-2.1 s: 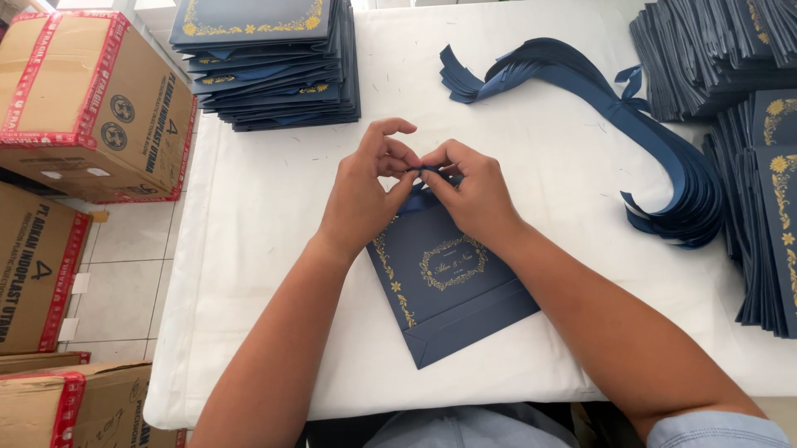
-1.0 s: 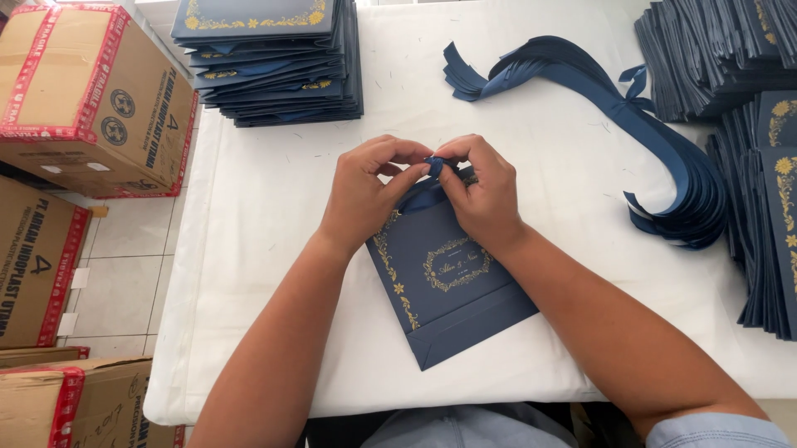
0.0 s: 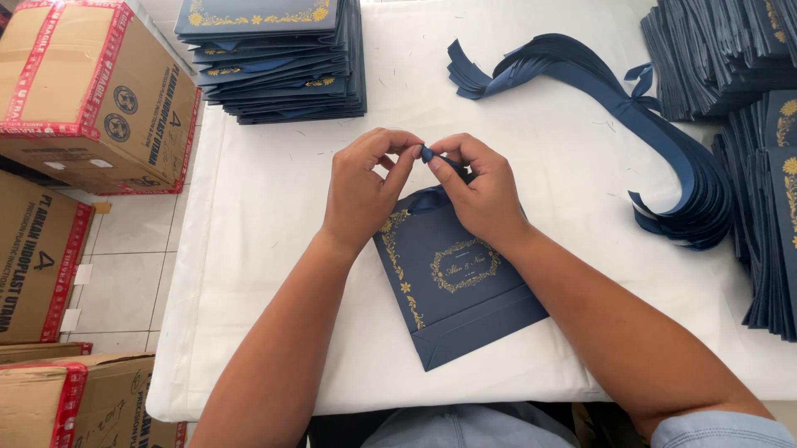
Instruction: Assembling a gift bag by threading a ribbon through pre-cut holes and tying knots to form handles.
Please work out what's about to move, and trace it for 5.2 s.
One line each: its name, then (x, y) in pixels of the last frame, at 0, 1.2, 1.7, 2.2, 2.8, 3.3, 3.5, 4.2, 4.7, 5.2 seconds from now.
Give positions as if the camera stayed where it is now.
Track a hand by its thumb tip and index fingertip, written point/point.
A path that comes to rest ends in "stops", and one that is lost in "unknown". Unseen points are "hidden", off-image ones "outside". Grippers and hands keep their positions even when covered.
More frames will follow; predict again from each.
navy satin ribbon handle: (432, 158) (435, 160) (443, 178) (434, 178) (445, 182) (445, 186) (444, 186) (439, 182) (439, 184) (444, 187)
left hand: (419, 147)/(422, 146) (427, 154)/(429, 150) (433, 152)/(432, 140) (441, 162)/(443, 156) (445, 169)/(444, 167) (447, 171)/(447, 170) (444, 169)/(446, 168) (443, 167)/(451, 167) (441, 162)/(450, 175) (446, 170)/(450, 182)
right hand: (432, 155)/(429, 158) (443, 157)/(434, 161) (442, 147)/(444, 151) (438, 162)/(450, 140) (434, 173)/(442, 158) (446, 165)/(451, 161) (445, 163)/(448, 158) (451, 149)/(445, 141) (454, 146)/(451, 157) (438, 167)/(443, 162)

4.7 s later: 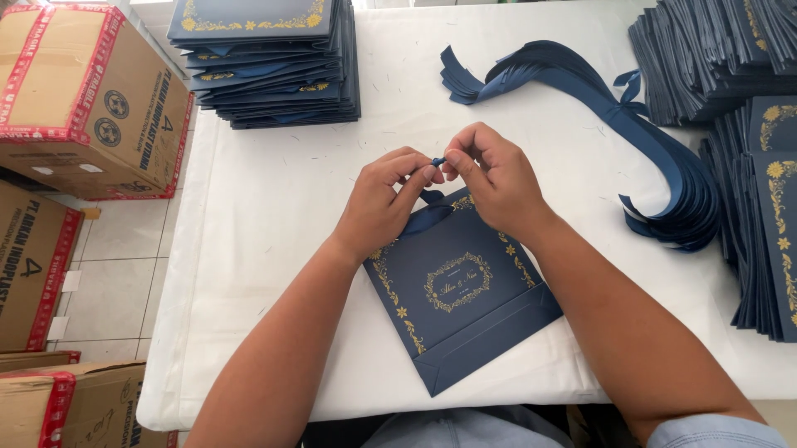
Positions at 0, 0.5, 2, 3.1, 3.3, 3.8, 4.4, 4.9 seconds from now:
navy gift bag with gold floral print: (458, 286) (460, 286) (486, 302) (586, 256) (579, 255) (516, 283) (478, 179) (456, 179)
navy satin ribbon handle: (433, 188) (438, 191) (470, 172) hidden hidden hidden hidden hidden
left hand: (435, 166)/(444, 179) (440, 174)/(444, 185) (438, 241)/(426, 230) (536, 371)/(543, 390) (510, 364)/(529, 385) (459, 298)/(479, 308) (408, 212)/(407, 177) (367, 185)/(365, 169)
right hand: (448, 151)/(444, 161) (432, 171)/(437, 166) (497, 118)/(496, 121) (527, 321)/(527, 317) (548, 319)/(542, 308) (586, 343)/(540, 308) (513, 211)/(525, 180) (506, 231)/(510, 199)

